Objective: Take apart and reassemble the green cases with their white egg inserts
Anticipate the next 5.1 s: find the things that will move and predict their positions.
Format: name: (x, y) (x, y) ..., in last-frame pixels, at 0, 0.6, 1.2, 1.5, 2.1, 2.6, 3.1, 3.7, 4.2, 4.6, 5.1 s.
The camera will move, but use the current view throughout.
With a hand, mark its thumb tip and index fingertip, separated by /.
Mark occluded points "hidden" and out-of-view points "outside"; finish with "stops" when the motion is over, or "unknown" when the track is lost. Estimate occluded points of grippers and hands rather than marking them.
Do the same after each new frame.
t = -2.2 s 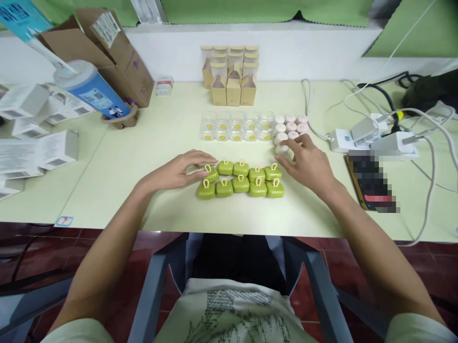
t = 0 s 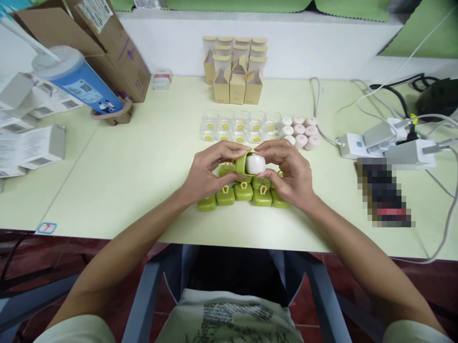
green case with yellow loop: (243, 164) (247, 161) (254, 158) (249, 161) (250, 165) (246, 165) (246, 155) (227, 136) (209, 146) stops
white egg insert: (255, 165) (255, 168) (255, 169) (251, 169) (256, 166) (253, 164) (257, 154) (234, 140) (218, 147) (210, 151) (209, 151)
left hand: (249, 179)/(243, 162) (247, 173)/(252, 147) (248, 173)/(252, 149) (248, 168)/(252, 155) (250, 161)/(254, 155) (252, 158)/(250, 151) (258, 172)/(245, 145) (233, 149)/(226, 128) (216, 154)/(208, 145) (212, 146)/(207, 136) (206, 133)/(202, 125)
right hand: (256, 173)/(256, 158) (248, 180)/(243, 156) (246, 178)/(247, 164) (244, 176)/(244, 166) (242, 176)/(247, 159) (243, 178)/(243, 154) (252, 166)/(248, 138) (275, 158)/(265, 133) (282, 144)/(275, 147) (282, 142)/(277, 146) (274, 131)/(277, 121)

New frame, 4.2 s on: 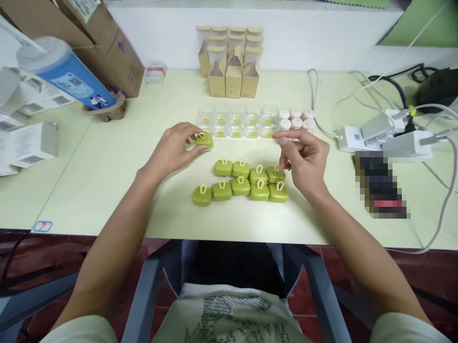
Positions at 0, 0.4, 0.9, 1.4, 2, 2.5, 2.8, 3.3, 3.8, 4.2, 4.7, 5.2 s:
green case with yellow loop: (202, 195) (202, 195) (202, 195) (202, 195) (202, 195) (202, 195) (202, 195) (201, 140) (231, 158) (234, 163) (236, 160) (245, 157)
white egg insert: (214, 142) (205, 146) stops
white egg insert: (288, 135) (288, 135) (288, 135) (288, 135) (291, 135) (293, 134) (310, 99) (327, 70) (255, 160) (254, 163) (249, 161) (256, 166)
left hand: (212, 149)/(204, 139) (208, 141)/(203, 131) (201, 128)/(198, 120) (201, 126)/(201, 119) (227, 178)/(234, 158) (225, 168)/(224, 159) (208, 188)/(206, 177) (203, 155)/(206, 135) (229, 162)/(238, 145) (239, 172)/(242, 152) (238, 163)/(246, 165) (245, 176)/(252, 151)
right hand: (278, 136)/(272, 140) (278, 134)/(273, 139) (271, 124)/(274, 115) (291, 118)/(290, 122) (280, 144)/(285, 135) (288, 135)/(279, 126) (299, 110)/(291, 100) (291, 105)/(296, 79) (256, 168)/(255, 148) (255, 170)/(246, 152) (247, 171)/(242, 152) (239, 178)/(240, 156)

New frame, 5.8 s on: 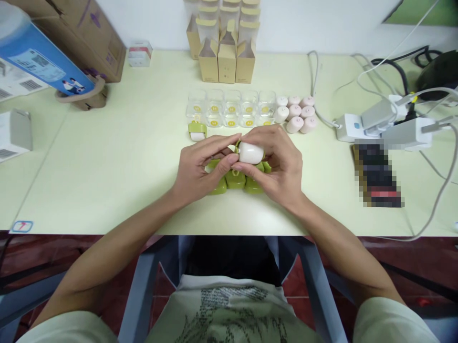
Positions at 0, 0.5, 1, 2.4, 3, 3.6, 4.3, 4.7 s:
green case with yellow loop: (238, 151) (239, 153) (239, 154) (248, 154) (251, 157) (232, 152) (195, 148) (195, 149)
white egg insert: (250, 152) (249, 156) (248, 156) (238, 153) (239, 155) hidden hidden hidden
left hand: (242, 164)/(248, 140) (237, 155)/(252, 141) (230, 153)/(246, 143) (244, 171)/(235, 150) (247, 182)/(241, 153) (242, 172)/(242, 138) (198, 154)/(193, 139) (196, 155)/(194, 144)
right hand: (232, 169)/(238, 142) (232, 171)/(237, 145) (230, 169)/(235, 142) (230, 176)/(239, 142) (232, 180)/(239, 145) (240, 168)/(238, 132) (262, 149)/(250, 154) (221, 127)/(206, 129)

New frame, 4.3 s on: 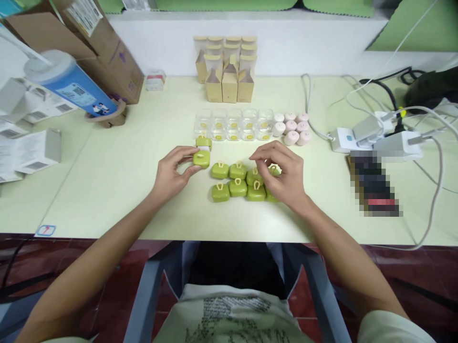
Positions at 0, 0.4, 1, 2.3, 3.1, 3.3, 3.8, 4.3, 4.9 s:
green case with yellow loop: (219, 171) (219, 171) (219, 171) (219, 171) (219, 171) (219, 171) (220, 171) (212, 131) (211, 128)
white egg insert: (278, 118) (278, 118) (278, 118) (278, 118) (278, 118) (278, 118) (279, 118) (334, 28) (280, 104)
left hand: (204, 165)/(200, 151) (202, 165)/(200, 156) (208, 171)/(201, 160) (186, 139)/(181, 129) (191, 112)/(199, 109) (197, 120)/(192, 103) (221, 181)/(229, 169) (216, 147)/(213, 116) (216, 137)/(212, 119)
right hand: (261, 160)/(250, 165) (225, 141)/(211, 143) (213, 149)/(199, 143) unknown

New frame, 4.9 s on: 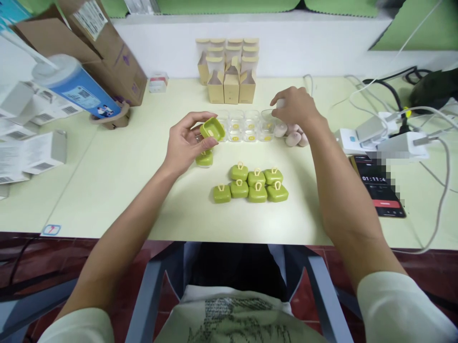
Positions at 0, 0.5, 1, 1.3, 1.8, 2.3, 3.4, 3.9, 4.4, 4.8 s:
green case with yellow loop: (213, 130) (212, 131) (219, 134) (233, 149) (237, 153) (240, 148) (240, 150) (238, 152) (238, 151) (258, 147)
white egg insert: (281, 105) (280, 107) (257, 111) (245, 144) (245, 151) (247, 157) (251, 154) (250, 155) (251, 154) (249, 145)
left hand: (217, 138)/(213, 120) (218, 144)/(213, 120) (228, 153)/(221, 120) (244, 168)/(243, 137) (248, 172)/(247, 139) (239, 170)/(247, 131) (240, 153)/(250, 140) (237, 152)/(247, 138) (235, 151)/(246, 138) (243, 158)/(250, 145)
right hand: (272, 116)/(270, 108) (265, 117)/(271, 113) (262, 114)/(259, 101) (254, 157)/(250, 137) (250, 160)/(245, 143) (242, 173)/(236, 149) (238, 160)/(241, 151) (235, 158)/(234, 148) (233, 160)/(234, 140) (245, 156)/(255, 128)

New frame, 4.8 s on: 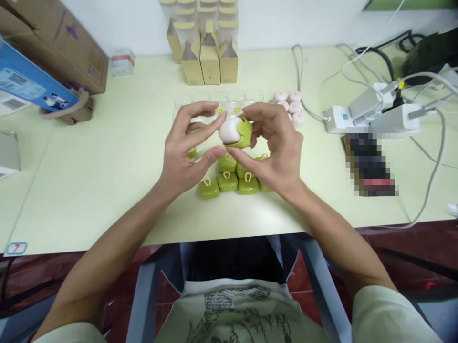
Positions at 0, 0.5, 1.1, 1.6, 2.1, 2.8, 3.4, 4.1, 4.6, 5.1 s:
green case with yellow loop: (243, 133) (242, 106) (186, 133) (186, 134) (186, 133) (180, 137) (180, 137) (180, 137) (184, 145) (186, 136)
white egg insert: (230, 131) (243, 114) hidden hidden hidden hidden hidden hidden hidden hidden
left hand: (225, 147)/(232, 130) (159, 101)/(170, 109) (180, 130)/(180, 124) (183, 134)/(183, 129) (183, 131)/(181, 129) (171, 119)/(174, 106) (172, 113)/(181, 105) (173, 116)/(184, 117) (171, 117)/(177, 107) (186, 129)/(184, 126)
right hand: (229, 145)/(238, 110) (245, 132)/(252, 97) (214, 140)/(200, 128) (206, 135)/(199, 130) (208, 133)/(200, 130) (196, 105)/(200, 101) (196, 115)/(201, 110) (167, 114)/(186, 110) (204, 148)/(201, 142) (204, 125)/(202, 133)

